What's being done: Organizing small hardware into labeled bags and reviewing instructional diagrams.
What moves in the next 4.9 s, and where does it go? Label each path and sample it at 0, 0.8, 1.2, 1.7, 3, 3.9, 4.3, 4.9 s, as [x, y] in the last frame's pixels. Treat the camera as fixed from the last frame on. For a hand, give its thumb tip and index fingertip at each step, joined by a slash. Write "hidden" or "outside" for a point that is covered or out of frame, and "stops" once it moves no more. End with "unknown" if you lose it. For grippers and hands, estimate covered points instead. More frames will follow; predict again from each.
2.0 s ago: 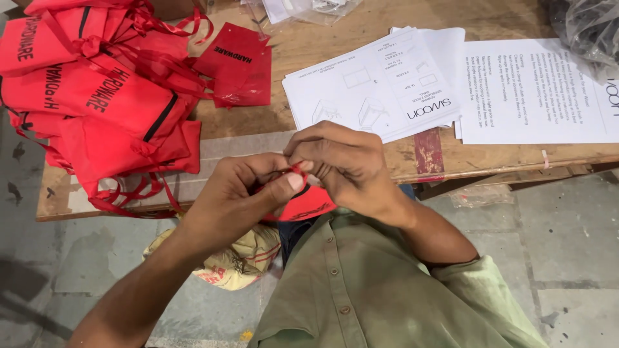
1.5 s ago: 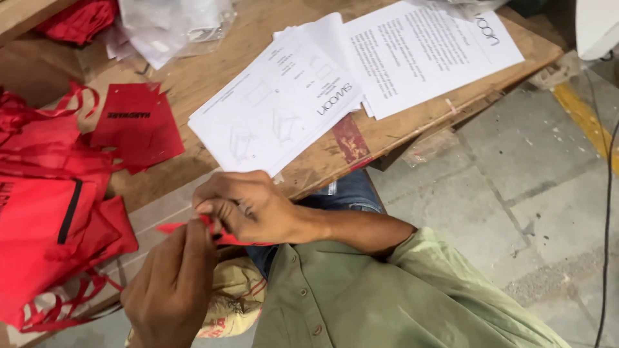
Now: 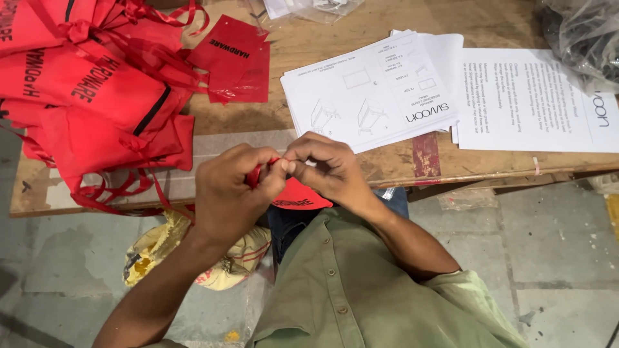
red HARDWARE pouch: [295, 193] [293, 193] [294, 198] [295, 192] [312, 217] [292, 218] [286, 211] [293, 209]
long red ribbon: [277, 161] [298, 163] [204, 223] [267, 214] [228, 240] [219, 237] [210, 228] [208, 222]
left hand: [282, 164]/[277, 157] [290, 163]/[301, 164] [296, 168]/[307, 167] [275, 157]/[290, 158] [313, 182]/[307, 165] [294, 179]/[296, 174] [289, 176]/[293, 173] [292, 186]/[284, 187]
right hand: [290, 168]/[285, 162] [316, 154]/[315, 145] [311, 163]/[304, 161] [324, 167]/[313, 161] [324, 152]/[325, 154] [306, 176]/[304, 167] [296, 177]/[298, 171] [298, 184]/[291, 176]

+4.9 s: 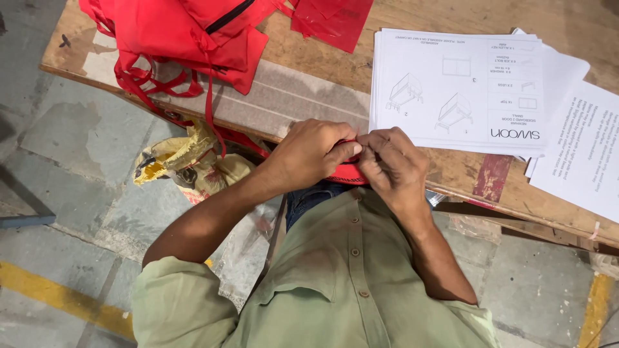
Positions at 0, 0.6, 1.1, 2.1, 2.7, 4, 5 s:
red HARDWARE pouch: [348, 172] [355, 168] [363, 169] [359, 173] [363, 172] [360, 167] [375, 177]
long red ribbon: [256, 150] [266, 150] [268, 157] [272, 162] [274, 162] [280, 164] [289, 158]
left hand: [359, 148]/[346, 146] [359, 140]/[360, 139] [366, 139]/[374, 141] [359, 142]/[363, 150] [360, 151]/[365, 156] [357, 177]/[371, 159] [369, 170]/[375, 156]
right hand: [365, 149]/[364, 138] [370, 143]/[369, 137] [383, 143]/[385, 136] [382, 153]/[378, 151] [387, 154]/[380, 146] [396, 144]/[390, 160] [378, 162]/[382, 164]

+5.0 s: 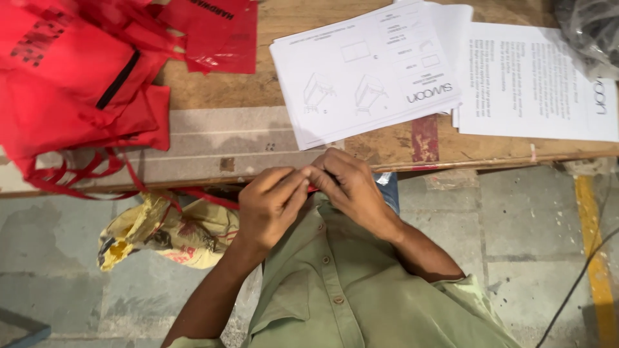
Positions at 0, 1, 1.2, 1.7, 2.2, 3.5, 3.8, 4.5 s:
red HARDWARE pouch: [311, 188] [317, 189] [313, 188] [322, 187] [327, 185] [316, 179] [319, 185] hidden
long red ribbon: [221, 201] [221, 198] [220, 198] [211, 214] [212, 214] [216, 205] [214, 209] [280, 107]
left hand: [303, 182]/[304, 168] [301, 176]/[305, 170] [301, 173]/[302, 167] [305, 182]/[302, 175] [308, 181]/[305, 170] [295, 172]/[302, 169] [304, 175]/[313, 168] [271, 178]/[270, 168]
right hand: [308, 173]/[314, 172] [317, 174]/[310, 151] [316, 175]/[308, 157] [314, 179]/[310, 166] [316, 174]/[313, 167] [335, 165]/[338, 164] [310, 188]/[310, 157] [319, 24]/[307, 16]

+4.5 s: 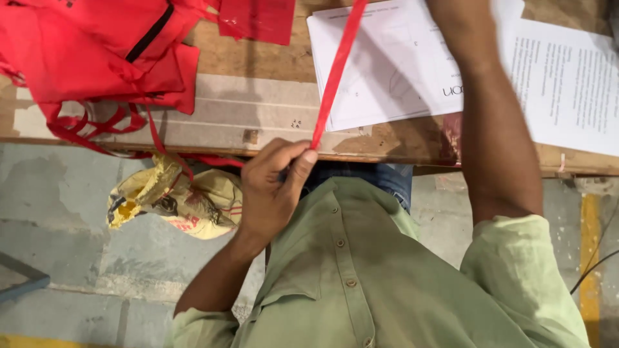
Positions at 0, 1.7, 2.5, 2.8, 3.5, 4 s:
long red ribbon: [331, 87] [350, 120] [343, 165] [346, 189] [344, 179] [351, 172]
metal cutter blade: hidden hidden [328, 175] [328, 198] [341, 196] [355, 184]
left hand: [314, 158]/[313, 148] [323, 153]/[324, 151] [333, 210]/[333, 195] [327, 216]/[325, 205] [330, 180]/[348, 171] [339, 177]/[352, 172]

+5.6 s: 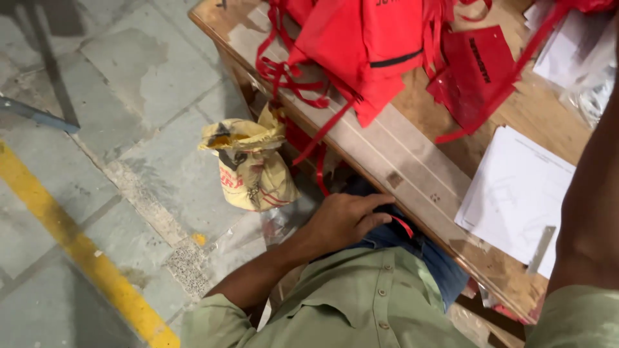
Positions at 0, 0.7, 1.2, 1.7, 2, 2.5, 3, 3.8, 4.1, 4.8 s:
long red ribbon: [402, 225] [395, 216] [427, 138] hidden hidden hidden hidden hidden hidden hidden
wooden drawer: hidden hidden hidden hidden hidden hidden hidden [437, 257] [441, 253] [465, 300]
left hand: [388, 222]/[391, 199] [380, 212]/[382, 192] [406, 142]/[416, 127] [439, 275]/[452, 264] [436, 265]/[441, 252] [382, 209]/[380, 194] [384, 205]/[373, 190] [374, 184]/[383, 187] [378, 191]/[373, 192] [376, 246]/[373, 241]

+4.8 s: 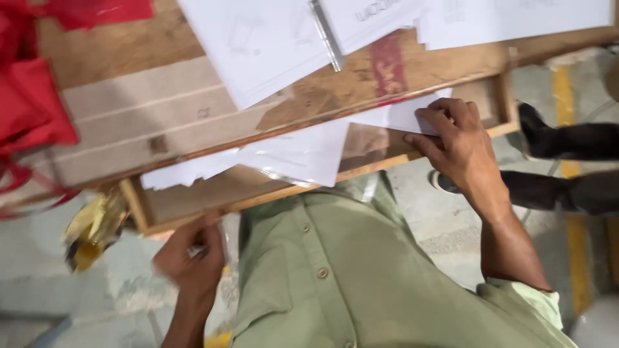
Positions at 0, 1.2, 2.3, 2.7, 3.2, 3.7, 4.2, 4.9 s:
clear plastic sleeve with paper: [309, 155] [343, 117] [323, 157] stops
thin pen: hidden [303, 164] [372, 215] [363, 219] [381, 201] [373, 202] [378, 199] [393, 205]
left hand: [213, 217]/[209, 215] [306, 134]/[300, 125] [338, 215]/[339, 193] [333, 224]/[331, 217] [340, 214]/[356, 196] [348, 215]/[342, 202] [340, 212]/[347, 201] [340, 215]/[345, 209]
right hand: [412, 141]/[422, 116] [327, 173]/[338, 167] [351, 219]/[358, 215] [358, 244]/[375, 219] [369, 210]/[381, 206] [370, 208]/[386, 206] [350, 204]/[360, 202] [354, 202]/[352, 198]

